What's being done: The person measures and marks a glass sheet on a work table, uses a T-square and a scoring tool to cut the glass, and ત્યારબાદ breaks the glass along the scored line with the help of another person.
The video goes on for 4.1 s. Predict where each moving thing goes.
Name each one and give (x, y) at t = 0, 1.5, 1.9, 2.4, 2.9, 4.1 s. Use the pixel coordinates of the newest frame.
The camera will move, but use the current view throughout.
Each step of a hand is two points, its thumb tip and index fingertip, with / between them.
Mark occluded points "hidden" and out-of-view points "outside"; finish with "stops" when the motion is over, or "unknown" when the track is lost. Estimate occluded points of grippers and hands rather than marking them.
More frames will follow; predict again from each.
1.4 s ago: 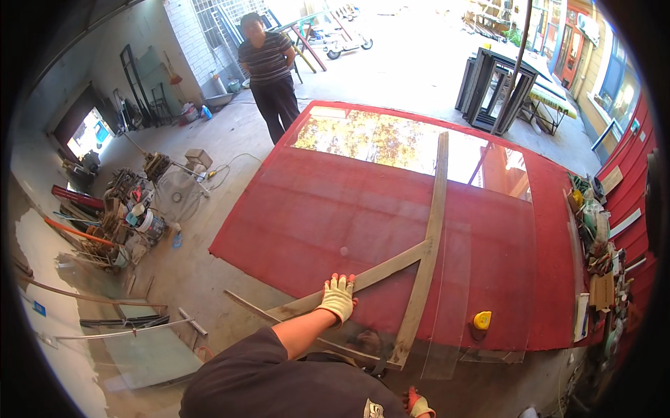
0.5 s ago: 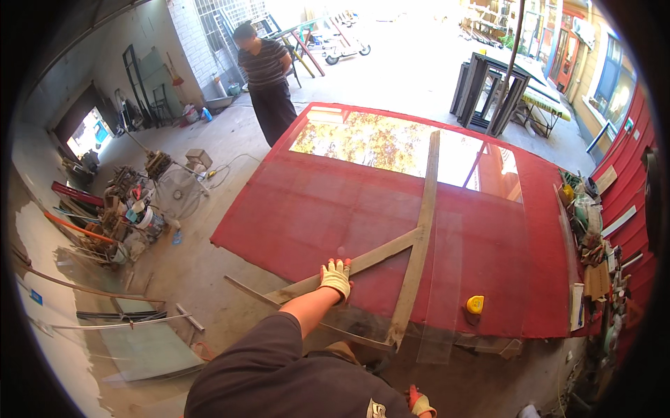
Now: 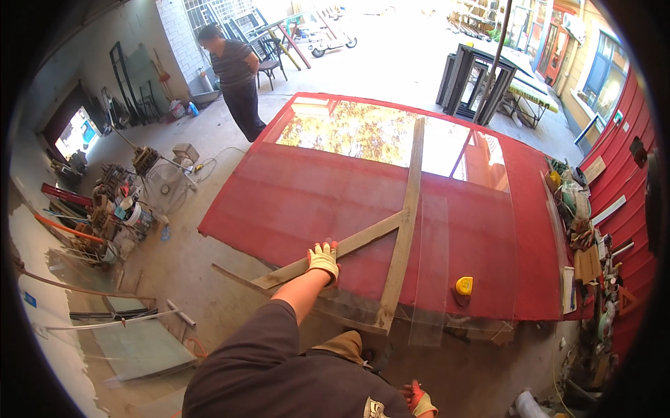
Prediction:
wooden T-square with diagonal brace: (407, 218) (403, 226) (392, 227) (401, 208) (405, 241) (401, 313)
narrow clear glass strip: (432, 266) (438, 272) (445, 273) (533, 281) (558, 267) (549, 246)
purple-handled glass cutter: hidden (442, 362) (447, 356) (512, 363) (540, 330) (541, 306)
left hand: (338, 266)/(333, 243) (349, 261)/(336, 242) (338, 263)/(328, 245) (340, 259)/(343, 230) (350, 306)/(351, 271) (415, 401)/(386, 396)
right hand: (415, 383)/(404, 389) (451, 342)/(443, 337) (461, 341)/(454, 330) (527, 348)/(520, 339) (550, 317)/(548, 308) (548, 291)/(546, 287)

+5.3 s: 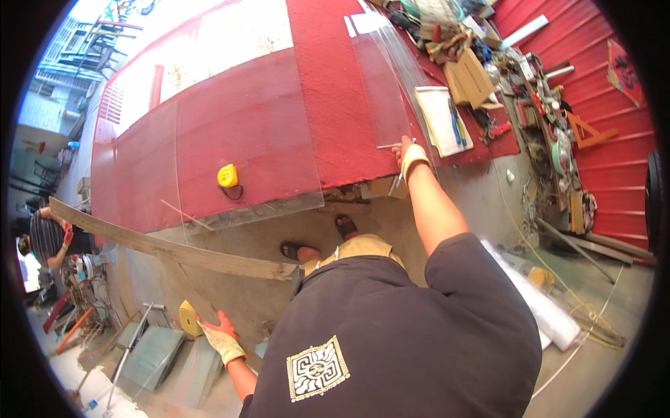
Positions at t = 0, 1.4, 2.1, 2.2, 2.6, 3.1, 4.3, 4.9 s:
wooden T-square with diagonal brace: (162, 249) (175, 247) (172, 270) (171, 273) (172, 277) (172, 275) (171, 277) (173, 289)
purple-handled glass cutter: (401, 170) (402, 172) (396, 148) (396, 148) (396, 148) (397, 149) (403, 147) (356, 116)
left hand: (219, 314)/(195, 316) (234, 304)/(211, 307) (215, 319)/(222, 312) (215, 320)/(223, 313) (216, 323)/(222, 317) (217, 321)/(220, 316) (214, 326)/(223, 317) (223, 330)/(235, 323)
right hand: (404, 137)/(395, 149) (396, 170)/(396, 174) (392, 148)/(393, 142) (392, 149)/(394, 141) (392, 147)/(394, 148) (392, 147)/(395, 151) (394, 145)/(396, 151) (347, 111)/(352, 119)

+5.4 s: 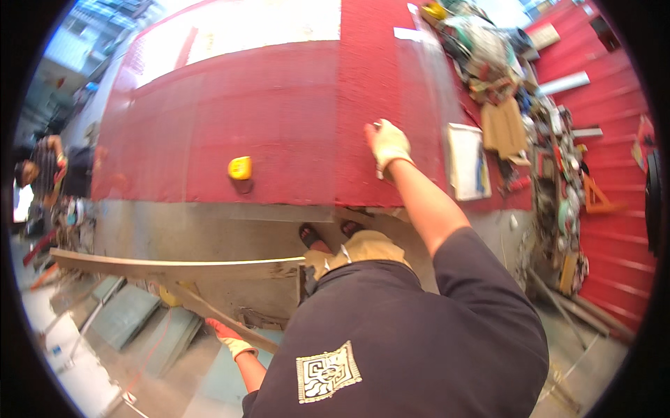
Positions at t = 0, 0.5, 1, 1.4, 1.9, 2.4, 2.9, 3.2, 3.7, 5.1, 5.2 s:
wooden T-square with diagonal brace: (165, 272) (153, 271) (152, 285) (147, 282) (145, 264) (142, 260) (150, 279) (164, 271) (160, 280) (148, 301) (149, 301)
purple-handled glass cutter: (377, 127) (363, 150) stops
red pen: (461, 110) (461, 110) (461, 110) (467, 95) (473, 138) (472, 142) (467, 133) stops
left hand: (206, 322)/(213, 316) (206, 323)/(207, 319) (205, 342)/(204, 338) (204, 341)/(204, 338) (214, 327)/(199, 322) (198, 325)/(196, 322) (208, 335)/(212, 328) (217, 328)/(226, 328) (221, 333)/(231, 330) (208, 351)/(214, 344) (208, 351)/(214, 344)
right hand: (370, 127)/(382, 128) (457, 118)/(460, 120) (463, 114)/(466, 114) (465, 100)/(471, 103) (474, 131)/(466, 134) (466, 137)/(463, 138) (464, 135)/(461, 138) (465, 132)/(461, 134) (458, 130)/(453, 130) (457, 132)/(455, 135) (457, 132)/(455, 135)

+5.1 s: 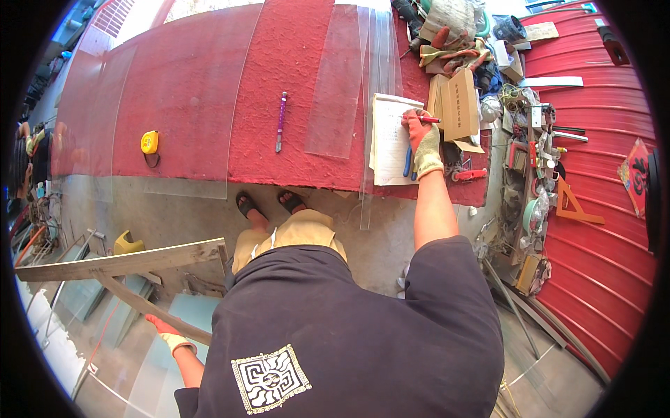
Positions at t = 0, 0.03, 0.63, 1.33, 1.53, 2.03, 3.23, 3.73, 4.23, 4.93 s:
wooden T-square with diagonal brace: (96, 269) (97, 269) (99, 272) (100, 267) (109, 272) (92, 272) (33, 243) (25, 243) (41, 233) (51, 208)
red pen: (423, 118) (423, 118) (420, 118) (427, 85) hidden hidden hidden hidden hidden hidden
long metal T-shaped cutter with red slider: (55, 301) (55, 301) (55, 301) (55, 301) (55, 301) (55, 301) (55, 301) (55, 301) (55, 301) (46, 289)
left hand: (144, 317)/(153, 310) (144, 317)/(153, 310) (146, 318)/(150, 313) (145, 317)/(152, 311) (154, 313)/(166, 306) (152, 321)/(162, 313) (68, 279)/(73, 275) (73, 282)/(77, 279) (67, 305)/(72, 307) (55, 302)/(59, 303)
right hand: (409, 111)/(407, 114) (409, 112)/(407, 115) (408, 112)/(407, 118) (419, 86)/(432, 88) (415, 75)/(428, 70) (257, 114)/(260, 97) (38, 274)/(52, 261) (33, 259)/(38, 247) (46, 244)/(47, 236) (56, 231)/(57, 229)

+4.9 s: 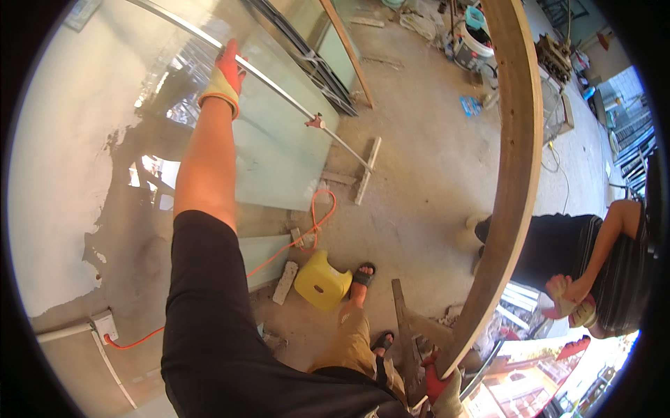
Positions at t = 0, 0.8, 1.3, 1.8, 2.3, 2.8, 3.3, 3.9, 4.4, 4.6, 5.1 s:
wooden T-square with diagonal brace: (492, 277) (426, 328) (420, 411) (407, 410) (377, 409) (366, 404) (372, 400) outside outside outside outside
long metal T-shaped cutter with red slider: (274, 87) outside outside outside outside outside outside outside hidden outside outside
left hand: (237, 44)/(239, 50) (251, 230)/(259, 231) outside/(306, 416) outside outside outside outside outside outside outside outside
right hand: (432, 367)/(435, 359) (407, 407)/(418, 395) outside outside outside outside outside outside outside outside outside

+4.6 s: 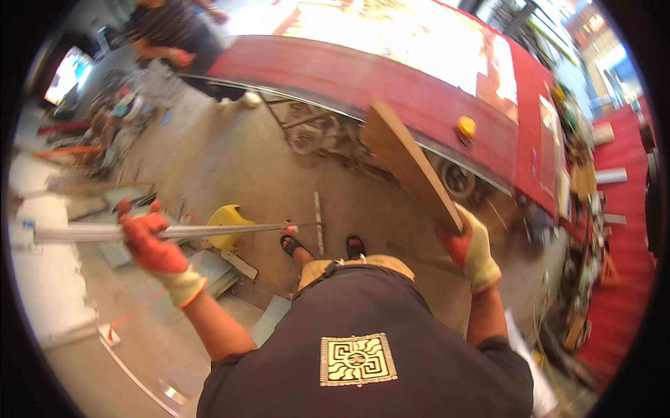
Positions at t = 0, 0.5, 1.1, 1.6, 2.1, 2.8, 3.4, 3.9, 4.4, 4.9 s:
wooden T-square with diagonal brace: (424, 188) (466, 203) (483, 210) (487, 236) (494, 281) (488, 315) (444, 356) (435, 367) (401, 365) (432, 350)
long metal T-shaped cutter with red slider: (194, 231) (197, 217) (185, 229) (186, 219) (188, 212) (215, 228) (266, 198) (285, 191) (274, 191) (244, 197)
left hand: (130, 218)/(141, 201) (135, 198)/(140, 179) (147, 207)/(165, 201) (156, 190)/(163, 176) (165, 187)/(171, 170) (178, 192)/(183, 170) (194, 134)/(199, 123) (238, 111)/(240, 82) (219, 124)/(230, 111) (221, 154)/(223, 141)
right hand: (446, 227)/(450, 204) (466, 235)/(473, 217) (480, 229)/(480, 221) (482, 242)/(485, 235) (493, 271)/(497, 264) (503, 303)/(506, 298) (499, 374)/(498, 371) (452, 415)/(448, 412) (381, 404)/(390, 402) (420, 351)/(419, 349)

